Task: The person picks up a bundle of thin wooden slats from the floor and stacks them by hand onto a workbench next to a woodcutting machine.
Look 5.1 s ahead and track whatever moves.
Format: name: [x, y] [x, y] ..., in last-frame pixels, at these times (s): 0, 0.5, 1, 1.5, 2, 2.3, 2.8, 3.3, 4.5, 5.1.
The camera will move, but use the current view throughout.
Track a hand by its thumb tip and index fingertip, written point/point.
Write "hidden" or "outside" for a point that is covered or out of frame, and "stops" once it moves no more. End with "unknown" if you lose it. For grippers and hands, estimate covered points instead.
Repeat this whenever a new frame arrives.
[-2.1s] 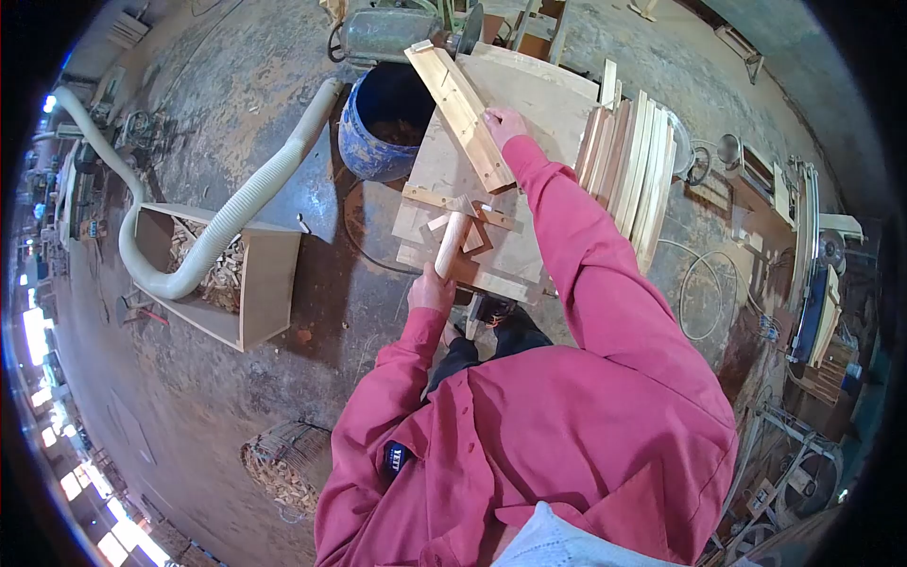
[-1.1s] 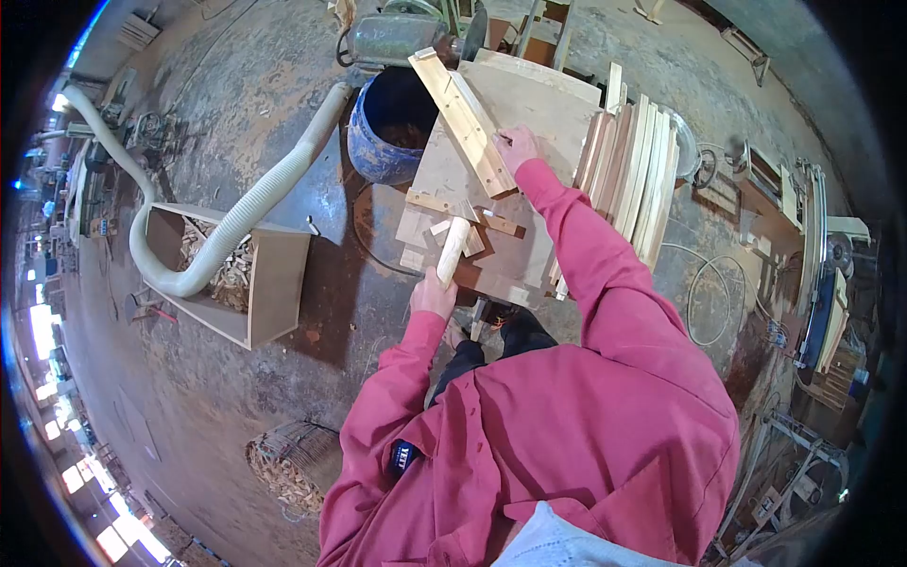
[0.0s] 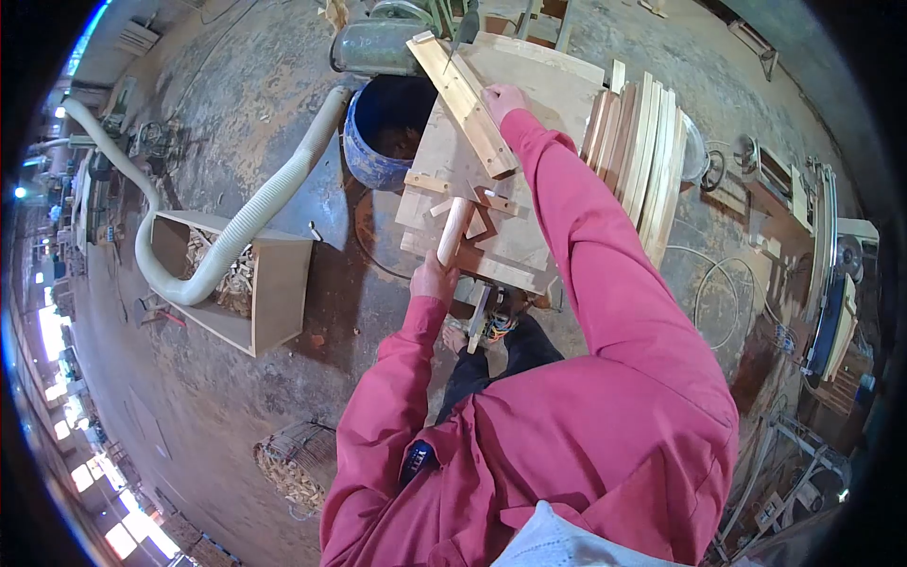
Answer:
wooden saw sled with angled fence and handle: [493, 162] [488, 183] [483, 196] [490, 169] [493, 171] [485, 189] [483, 189] [491, 159] [481, 194] [491, 157]
pale wooden slat: [475, 86] [476, 115] [453, 103] [469, 86] [478, 90] [460, 109] [447, 90] [467, 75] [443, 86] [466, 66]
left hand: [453, 267]/[438, 263] [446, 288]/[431, 287] [445, 307]/[428, 301] [453, 275]/[436, 270] [449, 279]/[435, 275] [446, 302]/[429, 296] [447, 304]/[430, 297] [454, 269]/[438, 263] [443, 307]/[428, 304] [455, 263]/[439, 259]
right hand: [483, 92]/[486, 91] [491, 135]/[497, 131] [466, 121]/[469, 116] [473, 92]/[476, 90] [489, 111]/[496, 101] [475, 127]/[480, 124] [461, 106]/[466, 104] [473, 78]/[475, 76] [450, 98]/[453, 97] [466, 64]/[469, 65]

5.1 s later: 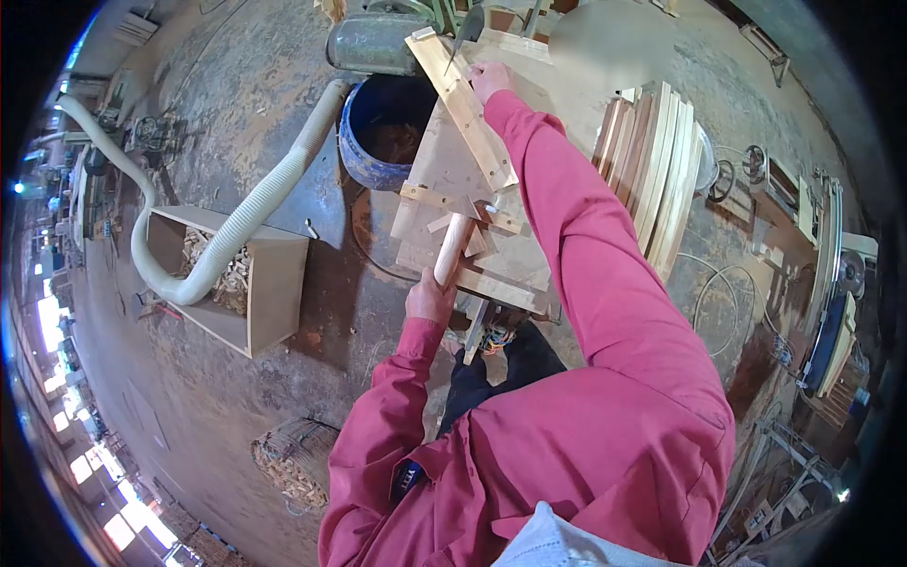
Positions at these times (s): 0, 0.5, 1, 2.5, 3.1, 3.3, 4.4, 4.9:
wooden saw sled with angled fence and handle: [492, 172] [484, 197] [466, 210] [486, 212] [479, 207] [475, 206] [487, 168] [489, 174]
pale wooden slat: [468, 69] [476, 90] hidden hidden hidden hidden hidden hidden
reddish-brown wooden slat: hidden hidden hidden [579, 207] [516, 158] [462, 139] [474, 94] [486, 104]
left hand: [451, 284]/[435, 279] [449, 300]/[435, 298] [436, 315]/[423, 305] [436, 320]/[419, 313] [435, 319]/[417, 313] [433, 318]/[416, 314] [445, 279]/[427, 274] [443, 283]/[425, 280]
right hand: [468, 67]/[471, 69] [477, 78]/[482, 78] [230, 243]/[223, 182] [520, 232]/[541, 205] [514, 188]/[526, 172] [475, 163]/[481, 151] [474, 105]/[480, 93] [497, 122]/[505, 113]

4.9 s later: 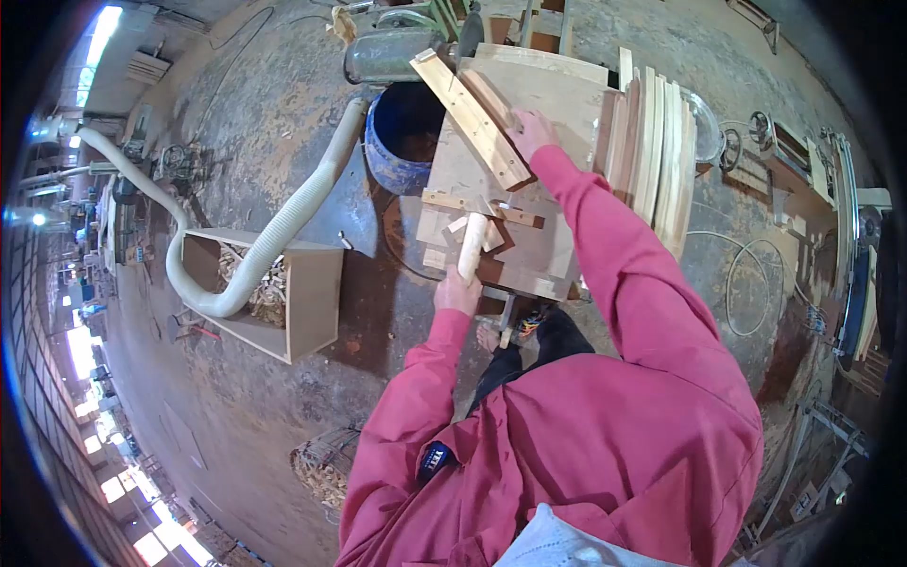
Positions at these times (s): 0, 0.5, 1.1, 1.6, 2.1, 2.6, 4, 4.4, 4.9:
wooden saw sled with angled fence and handle: [507, 173] [504, 198] [507, 175] [512, 170] [500, 195] [504, 189] [498, 198] [501, 183] [505, 166]
reddish-brown wooden slat: [496, 109] [470, 120] [473, 100] [494, 101] [467, 119] [464, 105] [456, 110] [461, 96] [487, 85]
left hand: [475, 276]/[458, 275] [470, 308]/[453, 304] [475, 284]/[459, 280] [477, 275]/[459, 273] [470, 308]/[453, 303] [472, 300]/[456, 296] [468, 312]/[452, 306] [472, 295]/[455, 289] [478, 272]/[462, 269]
right hand: [508, 124]/[514, 115] [479, 128]/[481, 126] [481, 105]/[483, 103] [503, 106]/[510, 98] [478, 134]/[482, 131] [471, 117]/[476, 113] [470, 125]/[472, 122] [472, 109]/[476, 105] [502, 92]/[510, 93]

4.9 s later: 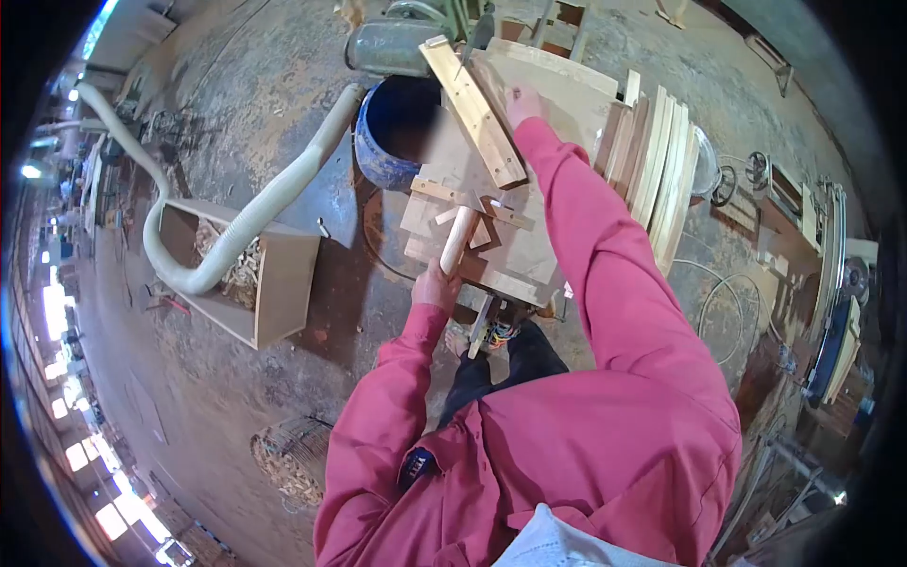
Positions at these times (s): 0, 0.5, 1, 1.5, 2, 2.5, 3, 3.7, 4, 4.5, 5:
wooden saw sled with angled fence and handle: [500, 170] [489, 204] [489, 202] [503, 169] [497, 185] [486, 201] [494, 181] [490, 197] [486, 192] [459, 241] [469, 207]
reddish-brown wooden slat: [493, 85] [468, 117] [458, 97] [482, 76] [479, 103] [451, 91] [459, 74] [481, 97] hidden hidden hidden
left hand: [459, 275]/[442, 270] [444, 314]/[428, 308] [444, 312]/[429, 306] [457, 277]/[440, 271] [449, 296]/[434, 290] [442, 316]/[428, 309] [451, 292]/[436, 285] [450, 295]/[437, 290] [441, 299]/[427, 294] [428, 324]/[421, 313] [432, 306]/[416, 298]
right hand: [507, 94]/[515, 97] [480, 138]/[485, 132] [469, 115]/[472, 112] [484, 85]/[486, 85] [484, 116]/[490, 115] [457, 103]/[459, 102] [466, 82]/[468, 83] [473, 102]/[479, 97] [589, 107]/[593, 100] [353, 253]/[354, 223] [523, 226]/[547, 202]

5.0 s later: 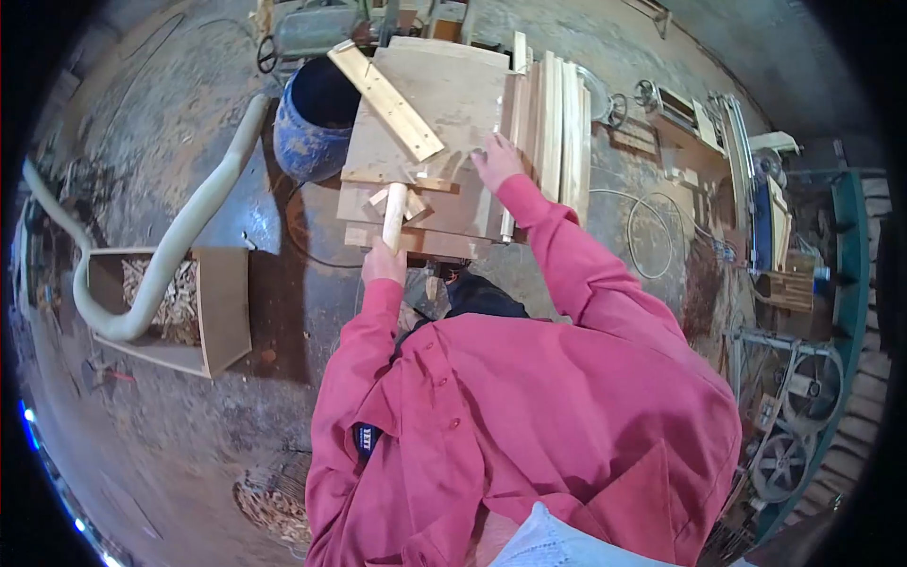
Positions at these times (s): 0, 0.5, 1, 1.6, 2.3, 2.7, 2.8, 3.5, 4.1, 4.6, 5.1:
wooden saw sled with angled fence and handle: [422, 147] [441, 145] [442, 145] [440, 145] [435, 144] [429, 142] [429, 142] [425, 147] [426, 132] [433, 107] [428, 130]
long pale wooden slat: hidden [546, 132] [503, 129] [503, 129] [492, 123] [486, 117] [498, 121] [421, 103] [419, 84] [439, 63] [423, 76]
light tan wooden slat: hidden hidden [550, 112] [541, 114] [513, 121] [513, 121] [513, 121] hidden hidden hidden hidden
left hand: [403, 249]/[385, 246] [407, 253]/[389, 251] [407, 254]/[389, 250] [408, 253]/[390, 250] [407, 251]/[389, 250] [406, 251]/[388, 250] [407, 252]/[389, 251] [405, 255]/[387, 252] [408, 237]/[390, 236] [410, 203]/[394, 201] [405, 232]/[389, 234]
right hand: [474, 152]/[490, 130] [541, 148]/[568, 128] [507, 144]/[516, 122] [529, 138]/[532, 121] [472, 122]/[482, 117] [476, 123]/[483, 111] [485, 129]/[493, 119] [418, 114]/[420, 105] [417, 99]/[421, 92] [428, 71]/[430, 66] [428, 98]/[430, 92]

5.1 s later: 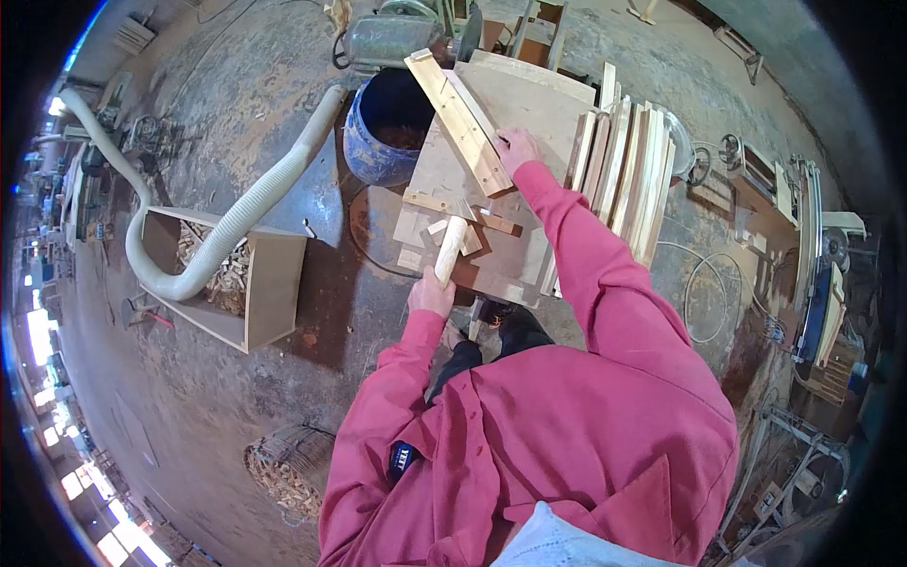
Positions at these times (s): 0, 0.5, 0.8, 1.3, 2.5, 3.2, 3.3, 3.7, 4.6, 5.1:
wooden saw sled with angled fence and handle: [490, 176] [486, 182] [492, 165] [496, 157] [486, 184] [497, 156] [495, 160] [487, 180] [497, 157] [489, 176]
long pale wooden slat: [486, 125] [471, 116] [476, 99] [497, 110] [464, 107] [494, 98] [492, 96] [466, 103] [480, 81] [477, 110]
left hand: [450, 279]/[433, 277] [449, 290]/[432, 284] [455, 268]/[438, 264] [458, 257]/[442, 252] [449, 290]/[433, 285] [458, 254]/[443, 251] [455, 260]/[439, 259] [449, 286]/[433, 282] [459, 256]/[442, 252] [450, 279]/[433, 277]
right hand: [494, 140]/[498, 132] [477, 124]/[480, 119] [484, 107]/[485, 104] [502, 98]/[507, 94] [475, 121]/[477, 117] [502, 98]/[508, 97] [501, 111]/[508, 102] [479, 125]/[481, 119] [486, 86]/[484, 86] [491, 131]/[493, 127]

